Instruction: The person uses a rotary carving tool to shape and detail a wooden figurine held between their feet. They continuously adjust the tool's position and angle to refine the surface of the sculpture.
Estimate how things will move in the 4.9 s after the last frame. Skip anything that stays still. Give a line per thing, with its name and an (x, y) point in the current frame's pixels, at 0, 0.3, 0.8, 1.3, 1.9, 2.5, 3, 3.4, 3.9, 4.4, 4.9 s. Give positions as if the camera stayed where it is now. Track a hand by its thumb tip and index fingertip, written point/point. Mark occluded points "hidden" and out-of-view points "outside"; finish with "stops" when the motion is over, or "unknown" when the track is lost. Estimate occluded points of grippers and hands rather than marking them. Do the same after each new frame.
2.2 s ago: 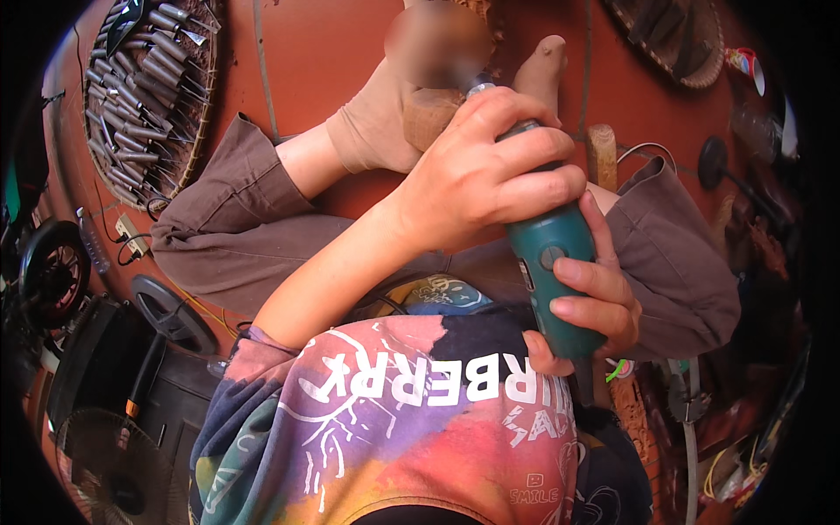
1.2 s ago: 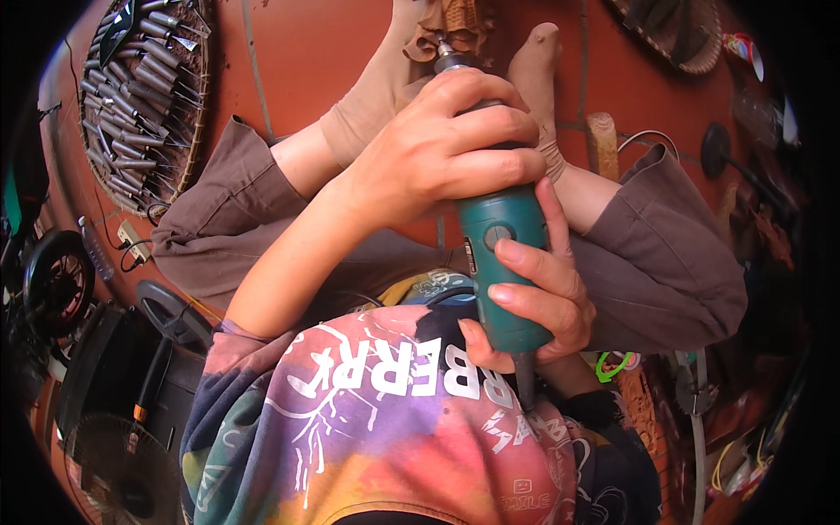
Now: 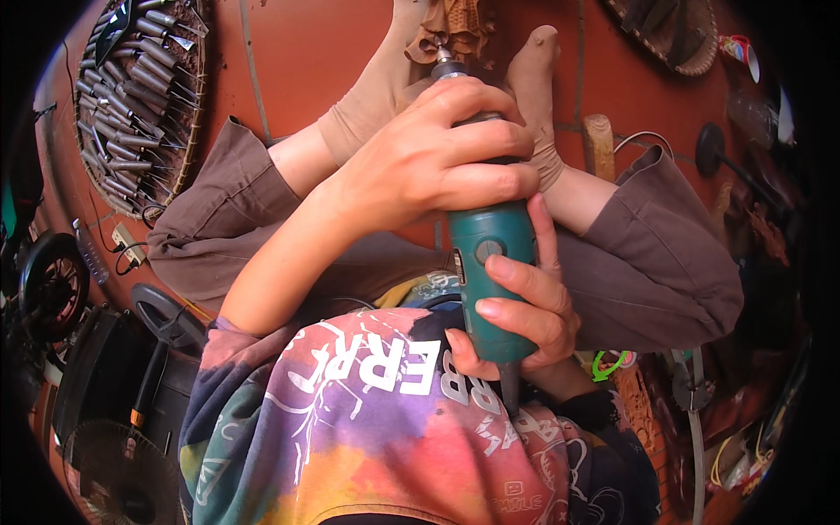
green rotary carving tool: (487, 218) (486, 221) (490, 219) (497, 214) (500, 210) (504, 208) (507, 225) (538, 246) (553, 208) (553, 206) (544, 207)
left hand: (495, 201)/(526, 174) (491, 199)/(523, 173) (493, 205)/(524, 171) (501, 202)/(532, 166) (506, 198)/(538, 160) (507, 189)/(538, 158) (513, 209)/(541, 170) (546, 228)/(573, 205) (556, 188)/(575, 169) (553, 183)/(576, 159) (543, 185)/(568, 162)
right hand: (449, 331)/(486, 309) (450, 333)/(486, 312) (454, 329)/(489, 307) (466, 324)/(500, 300) (471, 324)/(507, 298) (471, 320)/(516, 295) (475, 341)/(523, 316) (509, 382)/(570, 348) (550, 348)/(615, 311) (552, 331)/(609, 293) (536, 333)/(595, 296)

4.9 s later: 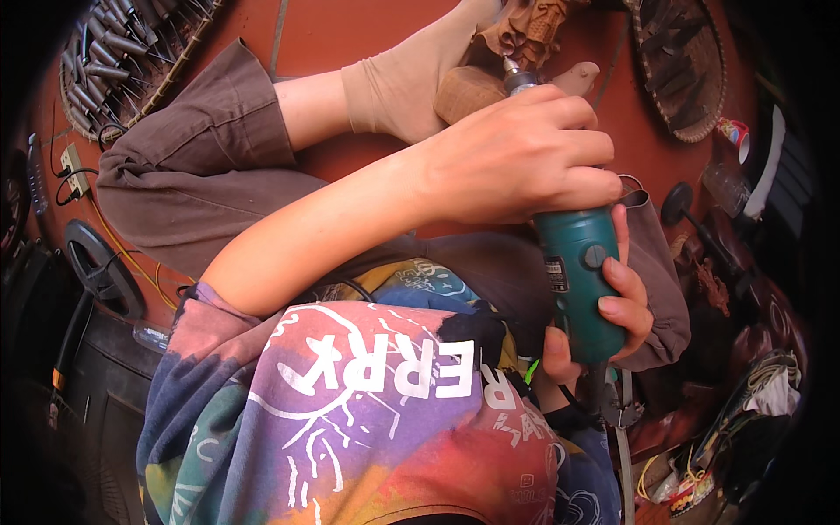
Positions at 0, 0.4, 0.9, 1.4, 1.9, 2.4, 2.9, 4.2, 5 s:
green rotary carving tool: (571, 218) (570, 215) (557, 211) (551, 210) (553, 216) (541, 217) (550, 216) (658, 149) (671, 144)
left hand: (567, 198)/(596, 185) (568, 198)/(598, 184) (560, 191)/(592, 182) (549, 191)/(590, 182) (547, 199)/(582, 188) (544, 201)/(576, 190) (553, 195)/(592, 191) (638, 134)/(659, 100) (649, 139)/(670, 88)
right hand: (544, 331)/(608, 303) (543, 328)/(608, 299) (529, 331)/(596, 298) (507, 335)/(584, 299) (505, 336)/(581, 306) (494, 333)/(569, 307) (510, 333)/(581, 305) (705, 307)/(736, 203) (723, 325)/(753, 201)

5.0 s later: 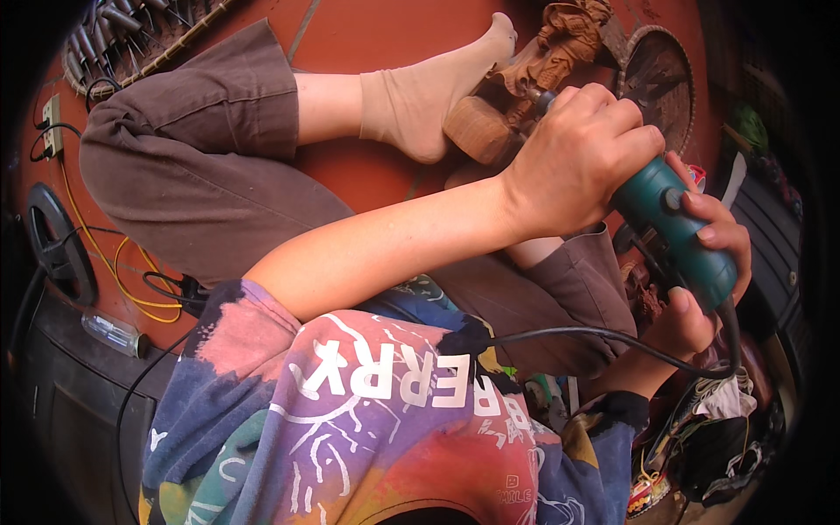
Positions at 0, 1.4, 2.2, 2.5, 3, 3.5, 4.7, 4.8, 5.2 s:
green rotary carving tool: (642, 188) (644, 226) (623, 222) (623, 211) (632, 200) (634, 196) (585, 231) (589, 229) (600, 218)
left hand: (621, 181)/(648, 146) (634, 208)/(656, 187) (620, 202)/(641, 187) (622, 193)/(643, 175) (629, 181)/(649, 163) (631, 178)/(651, 158) (586, 214)/(608, 205) (591, 210)/(611, 201) (602, 200)/(622, 190)
right hand: (678, 317)/(702, 232) (718, 386)/(727, 281) (692, 352)/(695, 283) (696, 361)/(699, 280) (707, 337)/(717, 265) (713, 338)/(727, 260) (622, 359)/(635, 316) (628, 358)/(639, 312) (649, 341)/(660, 300)

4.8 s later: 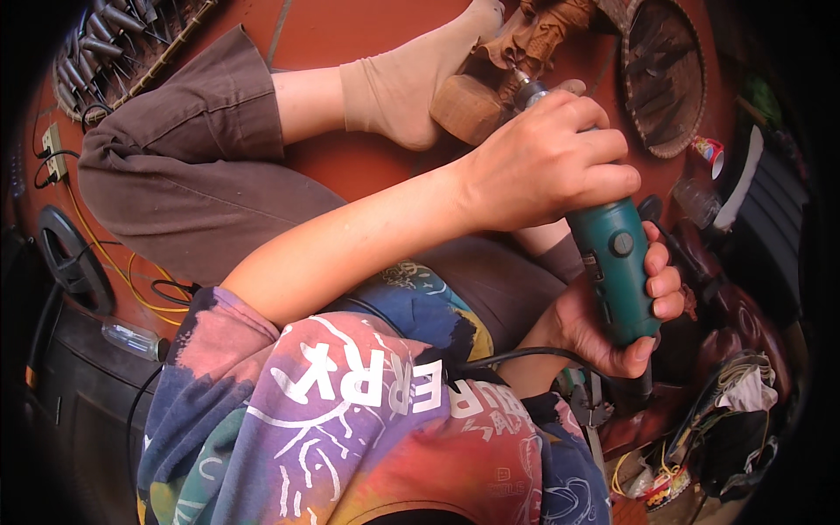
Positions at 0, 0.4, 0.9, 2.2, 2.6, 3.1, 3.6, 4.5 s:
green rotary carving tool: (596, 211) (608, 198) (646, 174) (632, 213) (620, 196) (567, 216) (551, 219) (556, 219)
left hand: (598, 189)/(620, 178) (610, 178)/(631, 165) (636, 153)/(655, 132) (628, 187)/(655, 171) (615, 171)/(640, 157) (573, 196)/(593, 192) (549, 198)/(574, 191) (556, 199)/(590, 193)
right hand: (642, 358)/(655, 305) (666, 339)/(679, 291) (727, 310)/(729, 254) (684, 362)/(698, 316) (672, 341)/(686, 295) (586, 335)/(606, 295) (562, 338)/(581, 295) (567, 362)/(590, 306)

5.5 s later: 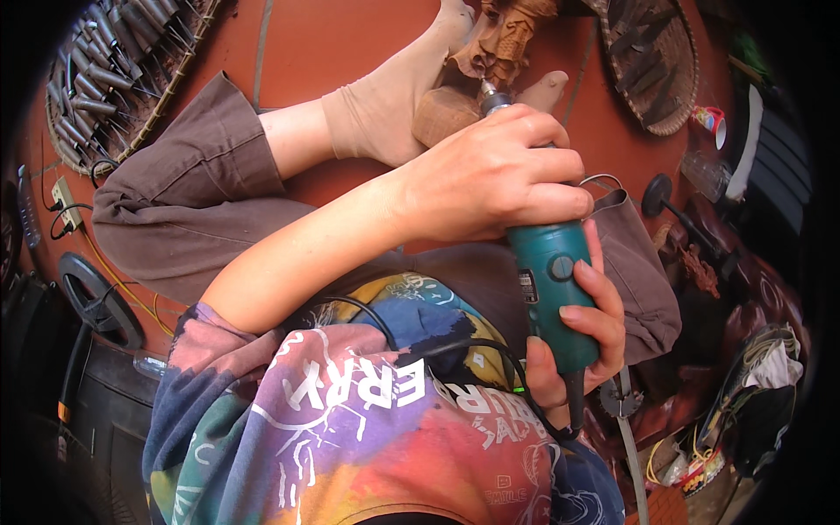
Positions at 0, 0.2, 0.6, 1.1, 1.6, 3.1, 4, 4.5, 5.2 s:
green rotary carving tool: (543, 234) (532, 235) (542, 237) (537, 232) (533, 229) (595, 236) (578, 224) (575, 226) (561, 276)
left hand: (543, 218)/(574, 204) (531, 221)/(565, 202) (538, 225)/(571, 204) (537, 222)/(569, 200) (530, 222)/(565, 195) (599, 213)/(609, 196) (579, 206)/(594, 189) (574, 204)/(593, 184) (560, 259)/(591, 239)
right hand: (528, 343)/(562, 312) (516, 345)/(552, 315) (523, 346)/(561, 316) (520, 342)/(557, 311) (521, 340)/(556, 306) (611, 407)/(669, 290) (577, 342)/(646, 286) (567, 348)/(643, 289) (535, 393)/(611, 340)

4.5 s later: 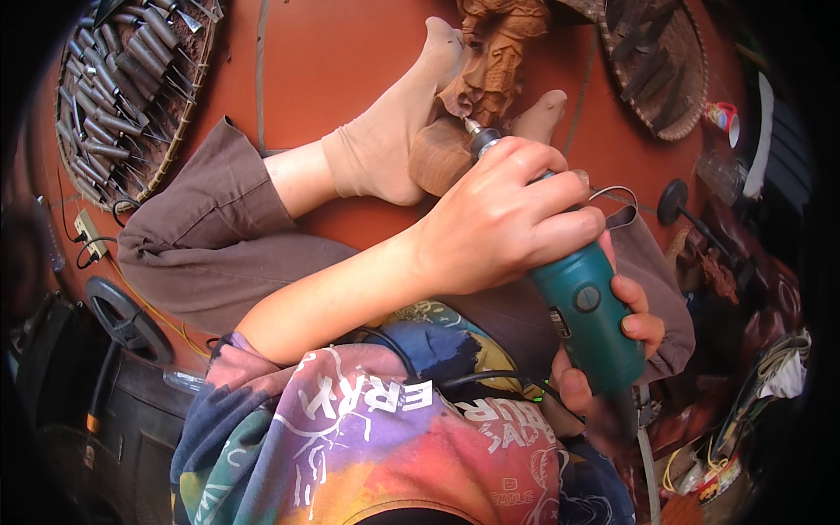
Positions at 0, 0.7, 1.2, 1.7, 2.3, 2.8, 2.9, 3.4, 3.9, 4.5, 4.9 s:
green rotary carving tool: (564, 265) (556, 309) (564, 307) (563, 305) (536, 303) (529, 309) (538, 306) (546, 289) (538, 248) (547, 223) (547, 220)
left hand: (567, 240)/(585, 220) (557, 291)/(586, 272) (561, 288)/(593, 269) (565, 285)/(596, 272) (548, 277)/(576, 267) (536, 282)/(563, 270) (543, 282)/(572, 270) (545, 268)/(574, 263) (537, 221)/(567, 221) (544, 201)/(574, 198) unknown
right hand: (552, 384)/(632, 328) (530, 418)/(605, 371) (539, 416)/(614, 370) (526, 409)/(608, 367) (481, 419)/(559, 387) (483, 426)/(550, 389) (497, 433)/(561, 383) (506, 388)/(559, 362) (506, 319)/(554, 289) (524, 300)/(570, 265) (526, 296)/(572, 261)

